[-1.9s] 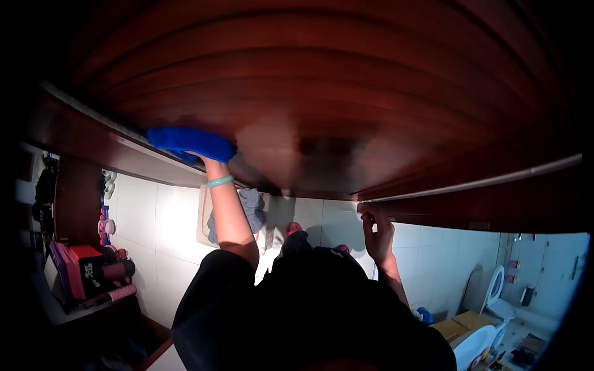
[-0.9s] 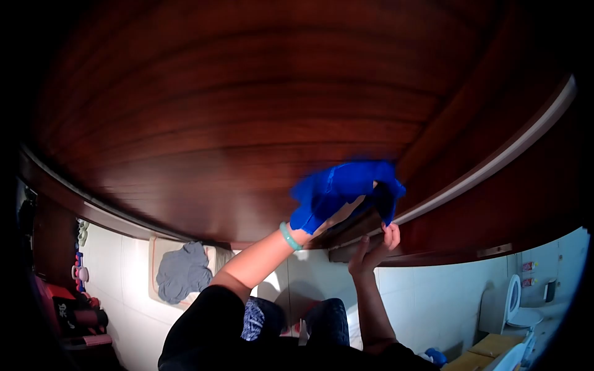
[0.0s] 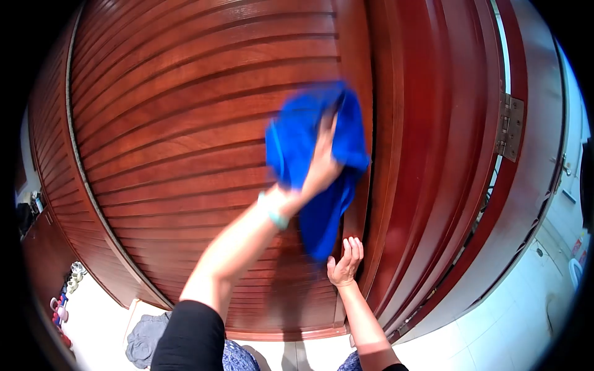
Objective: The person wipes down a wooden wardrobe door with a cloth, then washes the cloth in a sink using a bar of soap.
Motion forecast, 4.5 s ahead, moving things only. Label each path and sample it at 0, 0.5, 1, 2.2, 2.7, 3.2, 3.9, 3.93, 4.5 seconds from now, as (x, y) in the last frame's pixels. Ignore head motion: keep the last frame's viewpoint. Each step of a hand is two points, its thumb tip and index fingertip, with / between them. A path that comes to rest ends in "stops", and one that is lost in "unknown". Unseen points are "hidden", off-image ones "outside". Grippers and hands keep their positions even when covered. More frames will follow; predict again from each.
blue cloth: (314, 156) (304, 170) (135, 204) (110, 189) (127, 205) (283, 203) (141, 223) (144, 221) (315, 214)
left hand: (349, 137)/(345, 108) (339, 163)/(325, 122) (134, 178)/(123, 170) (103, 161)/(88, 156) (130, 180)/(111, 172) (311, 196)/(309, 176) (144, 207)/(129, 199) (147, 205)/(131, 198) (334, 211)/(339, 191)
right hand: (330, 256)/(347, 241) (342, 250)/(353, 237) (335, 251)/(351, 237) (330, 252)/(352, 237) (331, 252)/(352, 235) (335, 252)/(351, 235) stops

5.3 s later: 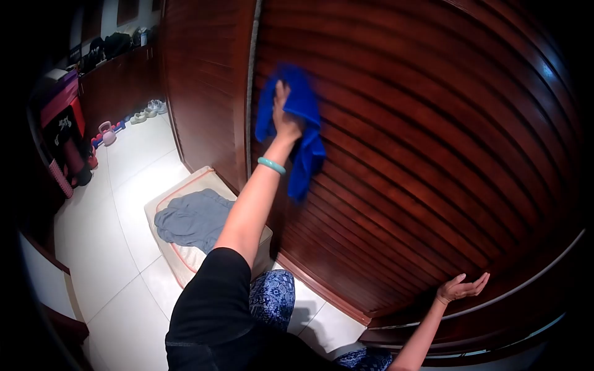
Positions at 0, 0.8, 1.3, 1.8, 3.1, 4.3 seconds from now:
blue cloth: (294, 122) (307, 138) (432, 236) (432, 251) (365, 229) (421, 257)
left hand: (304, 100)/(284, 80) (323, 118)/(300, 101) (451, 250)/(456, 235) (442, 263)/(459, 252) (389, 220)/(372, 201) (442, 273)/(441, 254)
right hand: (468, 273)/(487, 273) (467, 273)/(487, 273) (461, 288)/(478, 282) (435, 299)/(453, 296) (430, 295)/(449, 290) (374, 336)/(390, 327)

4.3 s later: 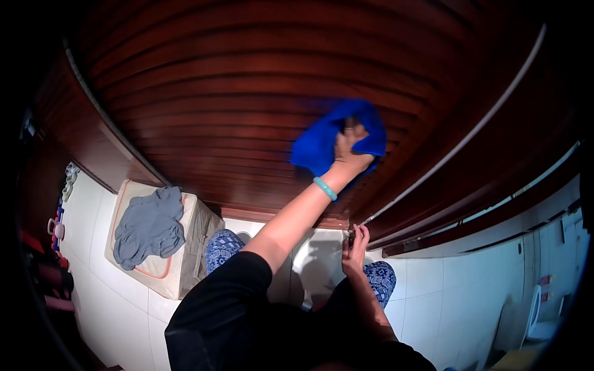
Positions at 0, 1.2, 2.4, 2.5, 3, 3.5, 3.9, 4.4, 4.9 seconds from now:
blue cloth: (338, 135) (346, 202) (509, 50) (499, 53) (399, 180) (550, 54) (546, 116) (391, 222) (360, 234)
left hand: (373, 142)/(360, 121) (350, 189)/(357, 166) unknown
right hand: (347, 242)/(357, 225) (352, 222)/(349, 214) (383, 252)/(377, 245) (383, 253)/(378, 247) (390, 257)/(386, 251) (394, 269)/(390, 263) (399, 273)/(396, 267) (400, 274)/(400, 271) (388, 277)/(389, 276)

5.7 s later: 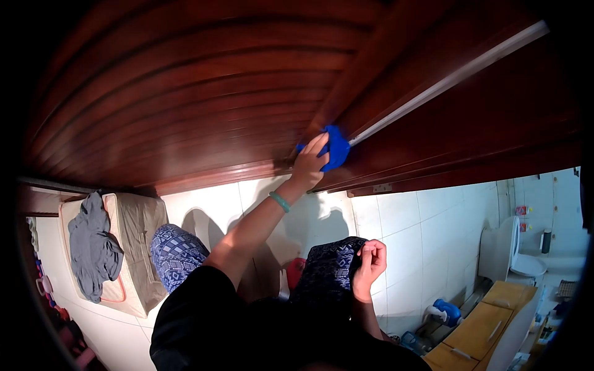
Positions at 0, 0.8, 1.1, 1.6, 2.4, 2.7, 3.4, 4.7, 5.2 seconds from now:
blue cloth: (331, 148) (299, 174) (312, 120) (277, 135) (282, 124) (191, 130) (75, 156) (106, 165) (99, 177)
left hand: (321, 165)/(330, 156) (297, 189)/(299, 176) (309, 139)/(312, 132) (272, 147)/(287, 137) (299, 134)/(302, 125) (201, 142)/(203, 140) (87, 156)/(64, 153) (103, 151)/(97, 160) (81, 175)/(98, 178)
right hand: (367, 245)/(367, 244) (367, 248)/(366, 246) (365, 244)/(363, 243) (364, 239)/(361, 238) (351, 236)/(349, 238) (346, 238)/(344, 239) (350, 212)/(348, 212) unknown

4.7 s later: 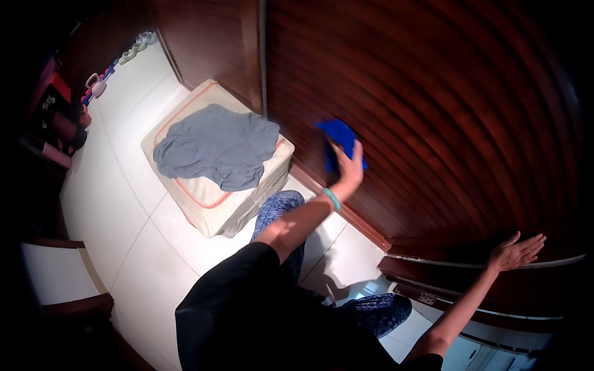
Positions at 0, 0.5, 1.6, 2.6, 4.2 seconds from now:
blue cloth: (340, 141) (295, 124) (306, 146) (342, 186) (397, 238)
left hand: (354, 137)/(330, 127) (294, 109)/(284, 120) (303, 133)/(298, 140) (337, 176)/(330, 181) (396, 233)/(397, 232)
right hand: (521, 230)/(541, 233) (519, 233)/(540, 235) (511, 241)/(532, 240) stops

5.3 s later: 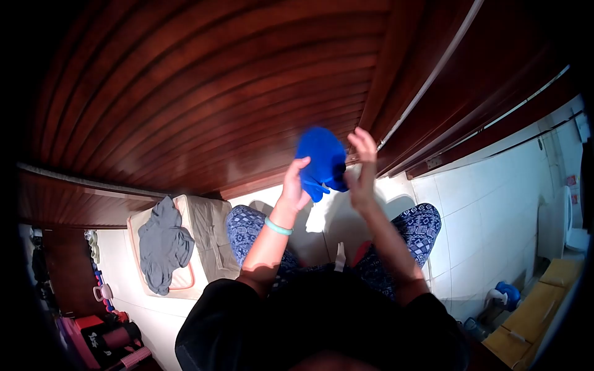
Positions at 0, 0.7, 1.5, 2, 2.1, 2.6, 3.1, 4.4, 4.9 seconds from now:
blue cloth: (321, 160) (331, 129) (265, 156) (282, 151) (249, 159) (306, 141) (369, 92) (319, 159) (326, 163)
left hand: (305, 156)/(323, 147) (215, 150)/(188, 140) (202, 171)/(190, 145) (187, 219)/(172, 210) (200, 213)/(186, 203) (204, 204)/(192, 195) (217, 194)/(210, 183) (217, 202)/(214, 193) (220, 203)/(219, 196)
right hand: (343, 168)/(352, 135) (319, 130)/(340, 126) (256, 165)/(255, 157) (271, 164)/(261, 159) (240, 172)/(226, 167) (303, 157)/(286, 152) (353, 106)/(349, 93) (332, 151)/(342, 145) (333, 152)/(340, 149)

